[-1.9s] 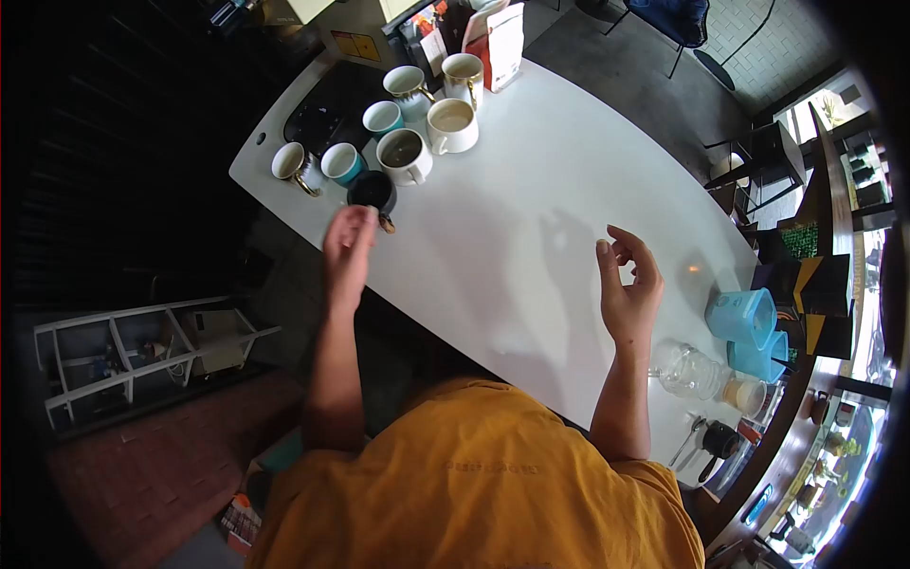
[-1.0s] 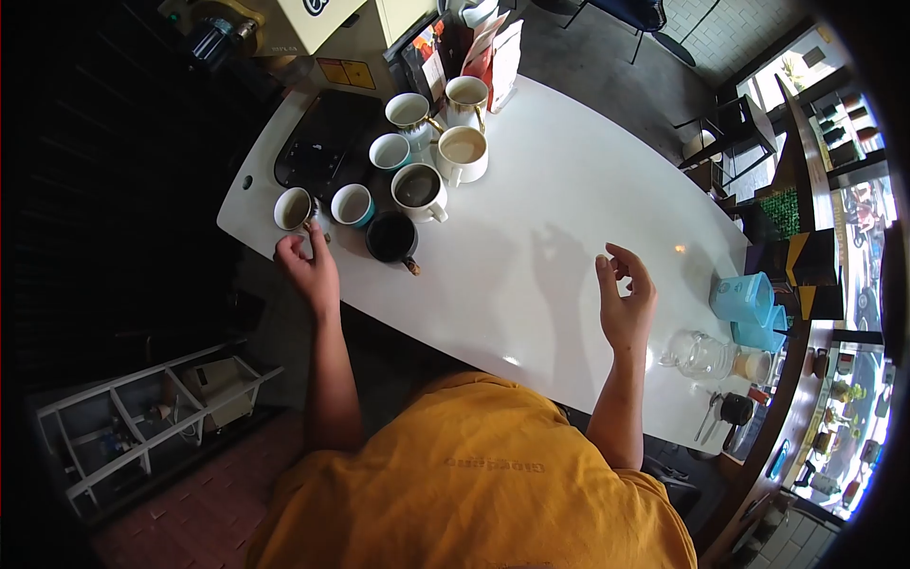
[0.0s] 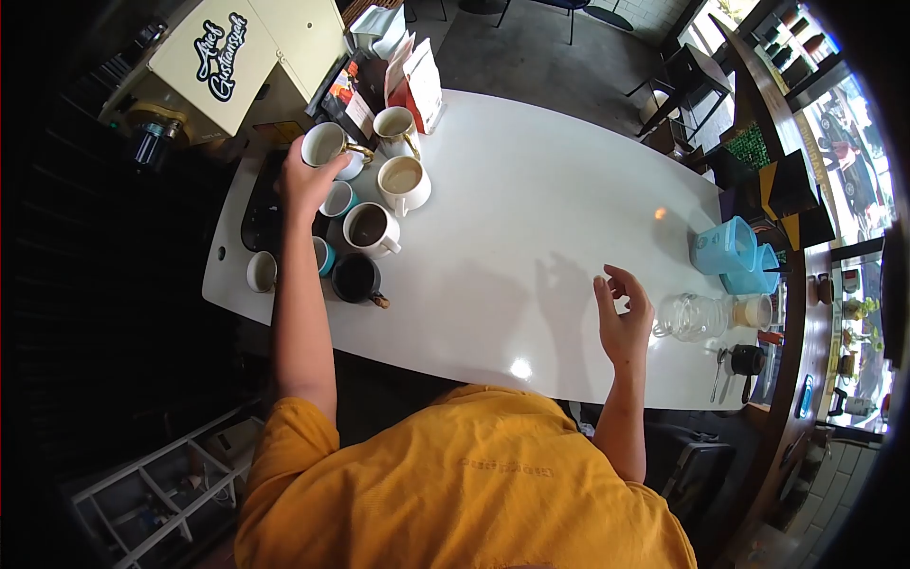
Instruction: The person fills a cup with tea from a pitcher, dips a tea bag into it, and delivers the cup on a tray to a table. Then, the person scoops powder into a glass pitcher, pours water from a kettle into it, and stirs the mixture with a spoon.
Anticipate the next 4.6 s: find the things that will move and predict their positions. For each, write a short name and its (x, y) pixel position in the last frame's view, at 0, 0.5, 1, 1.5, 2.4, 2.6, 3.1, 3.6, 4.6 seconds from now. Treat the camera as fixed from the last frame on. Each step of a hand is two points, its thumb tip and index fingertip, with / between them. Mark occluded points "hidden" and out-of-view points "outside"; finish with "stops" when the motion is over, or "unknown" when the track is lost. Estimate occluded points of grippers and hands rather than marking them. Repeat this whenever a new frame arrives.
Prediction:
white mug with gold handle: (330, 149) (530, 279) (659, 402) (632, 505) (537, 558) (528, 565) outside outside outside
left hand: (346, 155)/(321, 140) (517, 312)/(568, 246) (658, 423)/(664, 405) (645, 540)/(636, 540) outside outside outside outside outside
right hand: (602, 280)/(608, 269) (560, 346)/(578, 261) (650, 415)/(690, 399) (623, 552)/(657, 546) outside outside outside outside unknown

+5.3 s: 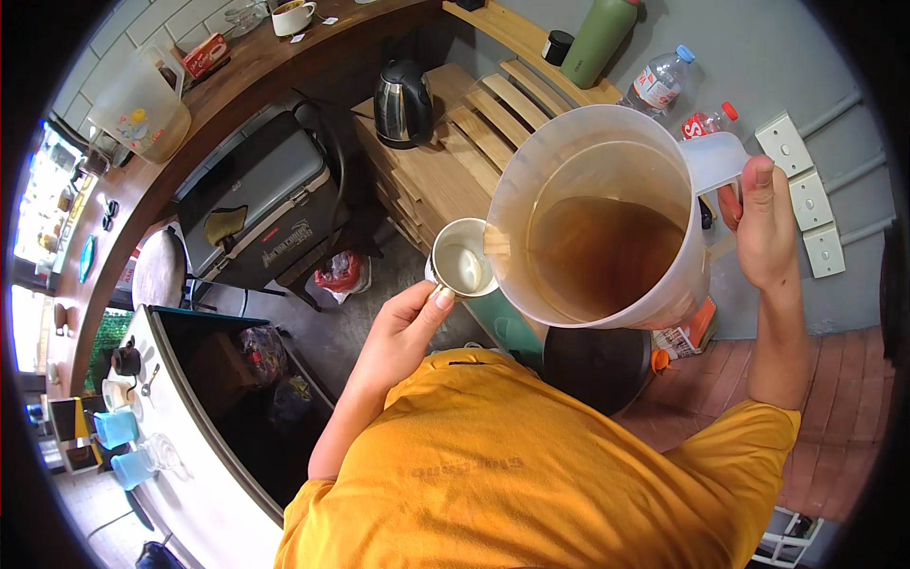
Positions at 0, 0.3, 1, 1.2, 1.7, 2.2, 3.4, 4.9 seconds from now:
white mug with gold handle: (464, 259) (463, 263) (467, 270) (468, 272) (467, 276) (469, 276) (475, 273) (486, 278)
translucent plastic tea pitcher with pink print: (601, 223) (598, 226) (593, 236) (590, 239) (587, 243) hidden (592, 251) (600, 263)
left hand: (446, 292)/(452, 313) (446, 296)/(452, 319) (450, 304)/(458, 318) (450, 305)/(453, 328) (449, 309)/(461, 322) (448, 307)/(462, 329) (455, 304)/(464, 329) (466, 308)/(472, 332)
right hand: (761, 149)/(737, 211) (754, 141)/(734, 206) (738, 154)/(729, 215) (730, 157)/(725, 217) (718, 162)/(719, 222) unknown

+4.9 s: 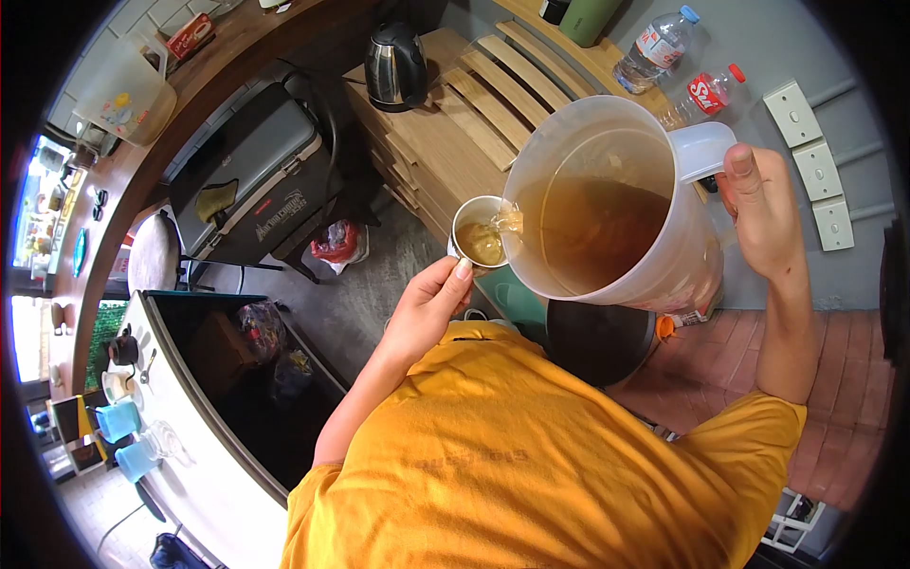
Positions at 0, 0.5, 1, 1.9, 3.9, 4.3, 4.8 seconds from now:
white mug with gold handle: (485, 232) (484, 235) (488, 234) hidden hidden (536, 233) (532, 234)
translucent plastic tea pitcher with pink print: (611, 209) (611, 213) (616, 217) (628, 229) (651, 230) stops
right hand: (730, 144)/(695, 174) (730, 151)/(693, 179) (736, 158)/(714, 198) (751, 176)/(743, 223) (780, 197)/(771, 245) (779, 198)/(771, 246) (772, 197)/(767, 243)

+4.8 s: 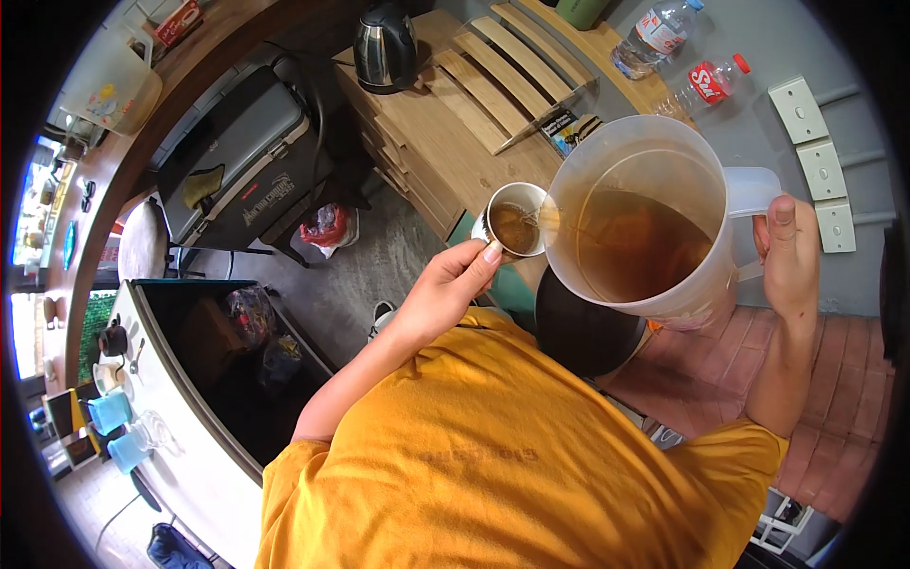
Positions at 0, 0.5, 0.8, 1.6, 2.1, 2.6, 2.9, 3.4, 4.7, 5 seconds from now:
white mug with gold handle: (516, 220) (510, 221) (507, 224) (489, 214) (423, 192) (407, 187) (417, 182) (382, 163) (200, 16) (198, 16)
translucent plastic tea pitcher with pink print: (640, 220) (635, 220) (635, 220) (618, 211) (588, 186) (572, 175) (577, 180) (574, 184) hidden hidden
left hand: (494, 250)/(492, 280) (486, 252)/(486, 282) (484, 255)/(485, 282) (466, 245)/(470, 276) (396, 219)/(405, 248) (374, 213)/(384, 244) (382, 207)/(393, 236) (346, 187)/(362, 216) (181, 31)/(190, 42) (180, 29)/(189, 39)
right hand: (780, 192)/(770, 241) (779, 188)/(769, 237) (778, 185)/(766, 235) (771, 175)/(750, 230) (695, 204)/(660, 222) (626, 216)/(603, 226) (628, 226)/(606, 229) (631, 226)/(645, 230) (196, 27)/(205, 2) (196, 22)/outside

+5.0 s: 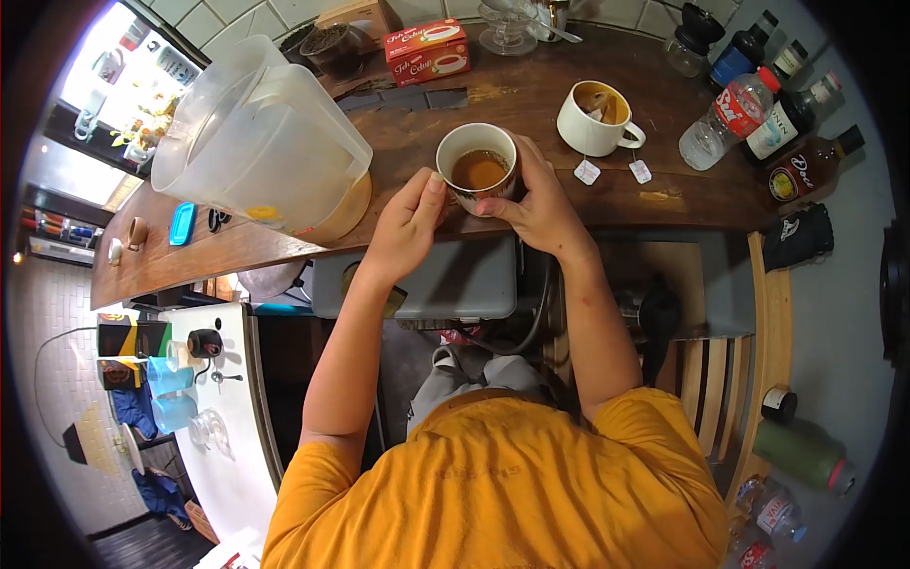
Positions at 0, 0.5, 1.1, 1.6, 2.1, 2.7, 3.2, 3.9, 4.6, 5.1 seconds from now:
tea bag on a string: (594, 105) (594, 105) (590, 108) (572, 63) (476, 164) (441, 128) (461, 161) (470, 159) (470, 163) (449, 140)
left hand: (434, 176)/(444, 205) (450, 173)/(446, 195) (445, 180)/(442, 196) (434, 174)/(443, 199) (435, 176)/(439, 199) (435, 176)/(442, 199) (440, 179)/(441, 198) (425, 185)/(430, 180) (434, 185)/(438, 188) (434, 183)/(439, 190)
right hand: (472, 212)/(496, 129) (571, 156)/(590, 149) (633, 56)/(618, 63) outside (474, 94)/(474, 104) outside/(467, 11) (472, 62)/(472, 76) (479, 69)/(476, 78) (470, 83)/(466, 87) outside/(452, 13)

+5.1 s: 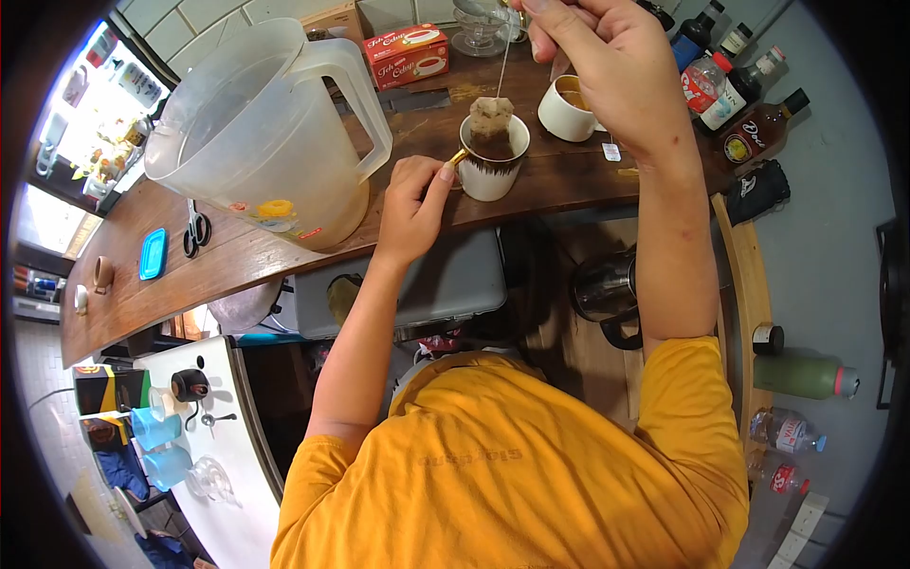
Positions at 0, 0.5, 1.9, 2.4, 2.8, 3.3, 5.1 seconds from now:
tea bag on a string: (491, 121) (509, 103) (582, 77) (585, 97) (589, 95) (590, 91) (578, 98)
right hand: outside/(518, 9) outside (620, 6)/(618, 19) (624, 22)/(614, 24) (635, 14)/(626, 21) (638, 17)/(634, 29) (617, 91)/(618, 93)

